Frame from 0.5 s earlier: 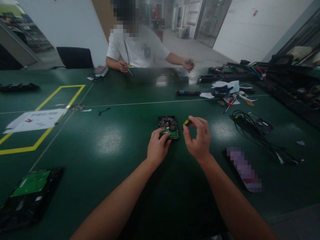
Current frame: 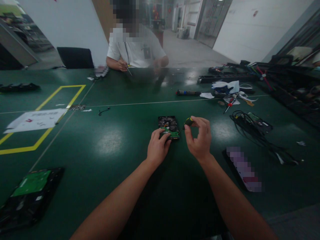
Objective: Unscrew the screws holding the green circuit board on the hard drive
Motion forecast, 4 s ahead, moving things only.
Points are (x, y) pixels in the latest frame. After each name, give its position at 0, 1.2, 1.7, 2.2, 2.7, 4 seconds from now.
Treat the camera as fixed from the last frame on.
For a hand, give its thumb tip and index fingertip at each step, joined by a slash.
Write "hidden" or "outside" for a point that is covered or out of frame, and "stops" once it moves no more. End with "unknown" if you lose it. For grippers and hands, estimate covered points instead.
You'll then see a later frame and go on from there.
right hand: (188, 127)/(192, 117) (189, 117)/(188, 116) (191, 115)/(189, 117) (192, 117)/(190, 119) (197, 115)/(193, 116) (193, 116)/(188, 119)

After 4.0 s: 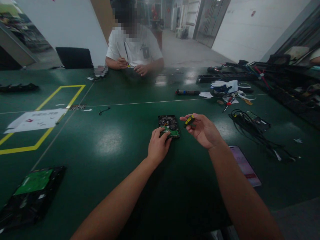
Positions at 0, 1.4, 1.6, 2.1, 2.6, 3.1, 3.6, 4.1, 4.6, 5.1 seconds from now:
black and yellow screwdriver: (189, 121) (185, 123) (184, 123) (183, 123) (186, 124) (184, 123) (182, 123) stops
right hand: (193, 114)/(188, 117) (189, 115)/(182, 115) (189, 115)/(184, 118) (184, 117)/(184, 118) (189, 115)/(183, 114) (188, 114)/(182, 115) (186, 115)/(185, 117) (185, 118)/(186, 120) (184, 119)/(181, 122) (184, 118)/(186, 119)

